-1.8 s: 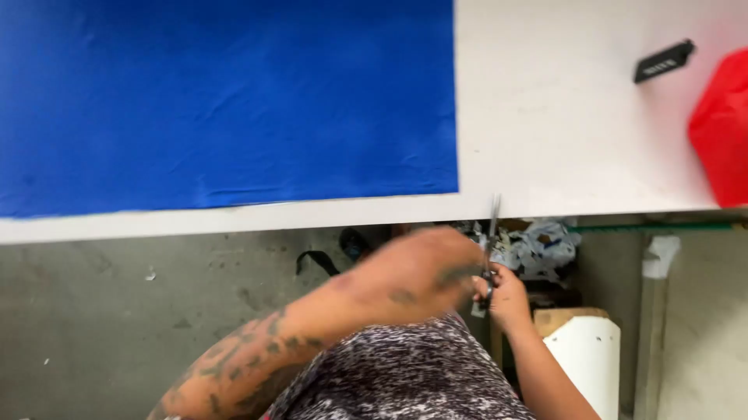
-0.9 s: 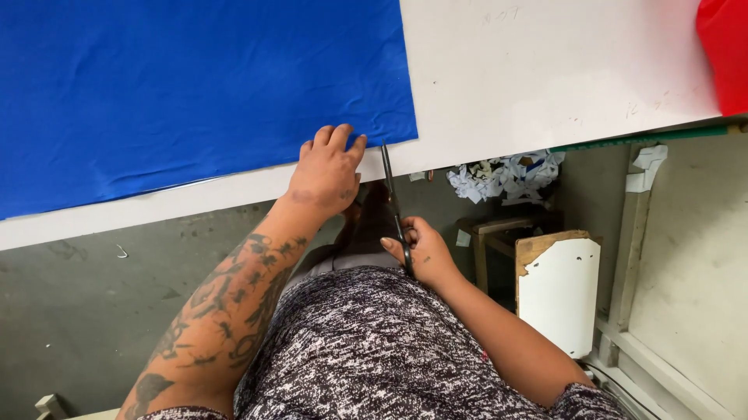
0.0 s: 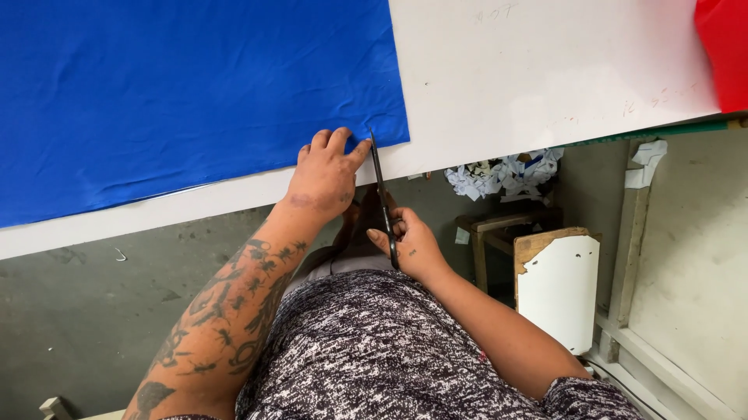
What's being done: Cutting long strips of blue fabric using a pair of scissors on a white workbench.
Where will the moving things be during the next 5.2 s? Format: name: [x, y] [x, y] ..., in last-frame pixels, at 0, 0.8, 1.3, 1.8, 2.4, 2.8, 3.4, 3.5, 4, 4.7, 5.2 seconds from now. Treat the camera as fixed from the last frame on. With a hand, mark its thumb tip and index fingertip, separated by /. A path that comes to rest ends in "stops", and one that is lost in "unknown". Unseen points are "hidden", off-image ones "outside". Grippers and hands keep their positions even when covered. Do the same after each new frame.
black-handled metal scissors: [383, 201] [382, 195] [382, 192] [385, 195] [383, 177] [377, 158] [374, 143] [372, 137] [371, 125] [363, 93] [361, 83]
left hand: [351, 177]/[365, 145] [350, 171]/[366, 145] [347, 171]/[366, 145] [349, 173]/[366, 147] [344, 179]/[358, 173] stops
right hand: [369, 232]/[387, 217] [368, 227]/[387, 213] [368, 224]/[387, 212] [368, 226]/[387, 215] [365, 208]/[383, 203] [357, 186]/[379, 186] [353, 169]/[373, 171] [351, 163]/[372, 164] [348, 153]/[371, 155] [343, 120]/[366, 125] [340, 112]/[364, 119]

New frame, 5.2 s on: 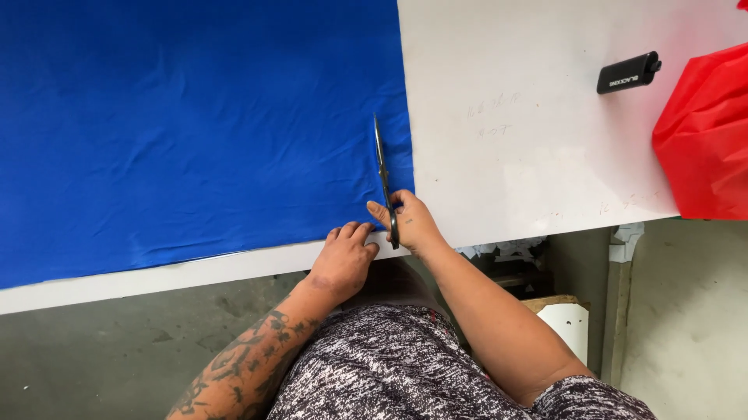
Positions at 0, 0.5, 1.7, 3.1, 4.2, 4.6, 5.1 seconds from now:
black-handled metal scissors: [385, 180] [383, 161] [377, 115] [370, 59] [362, 17] outside outside
left hand: [366, 257]/[373, 253] [365, 257]/[372, 253] [362, 255]/[371, 254] [365, 267]/[364, 227] stops
right hand: [366, 204]/[384, 206] [363, 183]/[382, 188] [355, 133]/[376, 146] [348, 67]/[368, 92] [339, 25]/[361, 49] outside/[359, 24] outside

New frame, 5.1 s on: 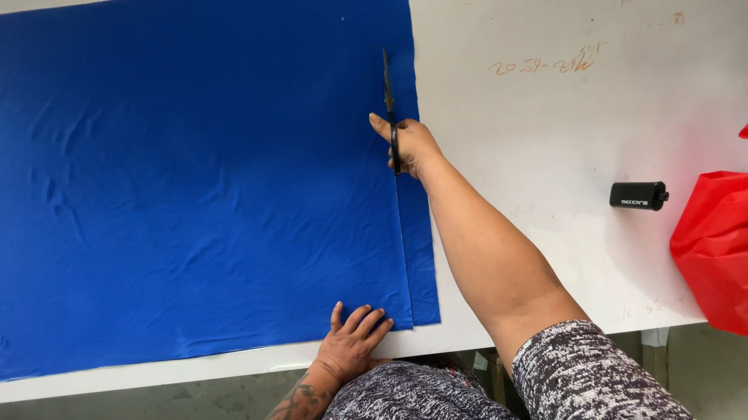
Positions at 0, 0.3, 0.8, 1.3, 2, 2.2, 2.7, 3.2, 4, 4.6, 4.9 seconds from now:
black-handled metal scissors: [390, 111] [389, 110] [388, 90] [386, 73] [385, 58] [384, 49] [381, 43] [381, 33] [394, 3] [426, 366] [422, 401]
left hand: [392, 361]/[390, 321] [387, 356]/[390, 322] [379, 350]/[390, 322] [373, 338]/[391, 323] [374, 333]/[389, 323] [376, 336]/[389, 324] [378, 333]/[390, 324] [379, 334]/[390, 325] [394, 360]/[390, 322] [381, 353]/[380, 326] [359, 359]/[359, 322]
right hand: [370, 113]/[388, 129] [368, 119]/[386, 134] [367, 98]/[391, 105] [364, 77]/[395, 86] [362, 64]/[396, 72] [360, 47]/[387, 71] [357, 45]/[386, 64] [357, 36]/[390, 50] [369, 27]/[395, 45] [411, 400]/[427, 379] outside/[422, 414]

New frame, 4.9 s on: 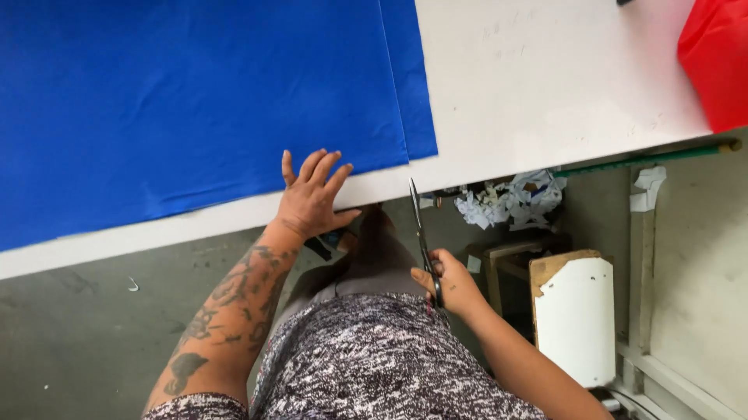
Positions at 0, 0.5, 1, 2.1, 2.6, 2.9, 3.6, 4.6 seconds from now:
black-handled metal scissors: [423, 243] [383, 221] [384, 214] [386, 209] [383, 195] [379, 177] [373, 155] [365, 119]
left hand: [353, 213]/[349, 166] [358, 212]/[359, 163] [362, 209]/[369, 162] [362, 210]/[364, 160] [362, 212]/[362, 162] stops
right hand: [409, 271]/[424, 260] [367, 248]/[385, 240] [366, 241]/[385, 233] [370, 235]/[387, 229] [366, 219]/[384, 218] [361, 199]/[380, 201] [354, 178]/[374, 181] [345, 140]/[365, 149]

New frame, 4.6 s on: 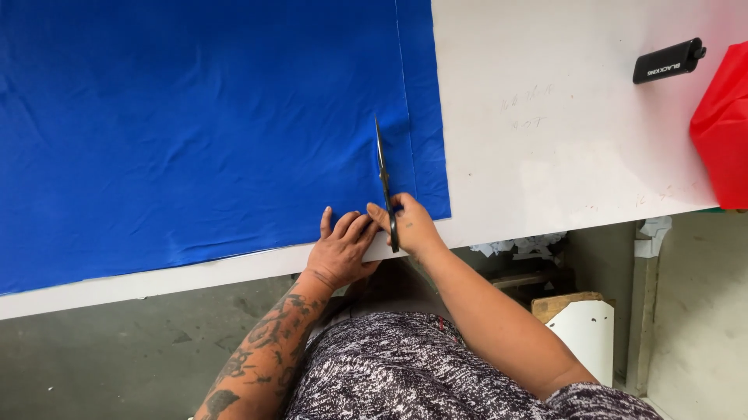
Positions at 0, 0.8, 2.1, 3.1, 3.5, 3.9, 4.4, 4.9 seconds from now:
black-handled metal scissors: [385, 183] [381, 152] [375, 108] [365, 54] [364, 40] [361, 27] outside outside
right hand: [365, 206]/[383, 208] [361, 172]/[380, 179] [352, 124]/[373, 138] [343, 64]/[365, 88] [341, 48]/[362, 76] [339, 38]/[359, 56] [336, 9]/[357, 29] outside/[352, 3]

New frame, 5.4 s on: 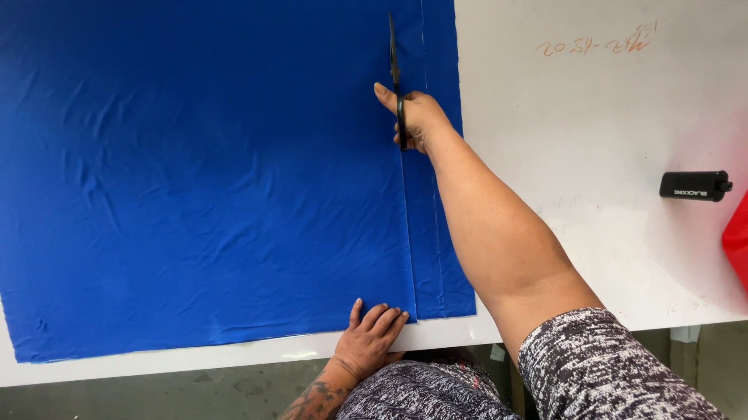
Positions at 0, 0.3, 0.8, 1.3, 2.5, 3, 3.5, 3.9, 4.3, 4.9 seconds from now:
black-handled metal scissors: [396, 82] [397, 81] [396, 63] [392, 38] [390, 7] [392, 3] [440, 130] [441, 350] [423, 385] [393, 366]
left hand: [407, 354]/[406, 314] [406, 357]/[405, 314] [391, 332]/[405, 314] [390, 329]/[405, 315] [391, 328]/[405, 317] [389, 327]/[405, 313] [407, 352]/[406, 311] [400, 351]/[401, 319] [380, 346]/[379, 307] [379, 341]/[381, 308]
right hand: [375, 83]/[390, 106] [373, 89]/[396, 99] [373, 69]/[405, 77] [368, 39]/[393, 62] [363, 5]/[395, 31] [368, 3]/[387, 32] [424, 160]/[431, 157] [427, 387]/[440, 361] [408, 417]/[424, 396] [374, 399]/[394, 380]

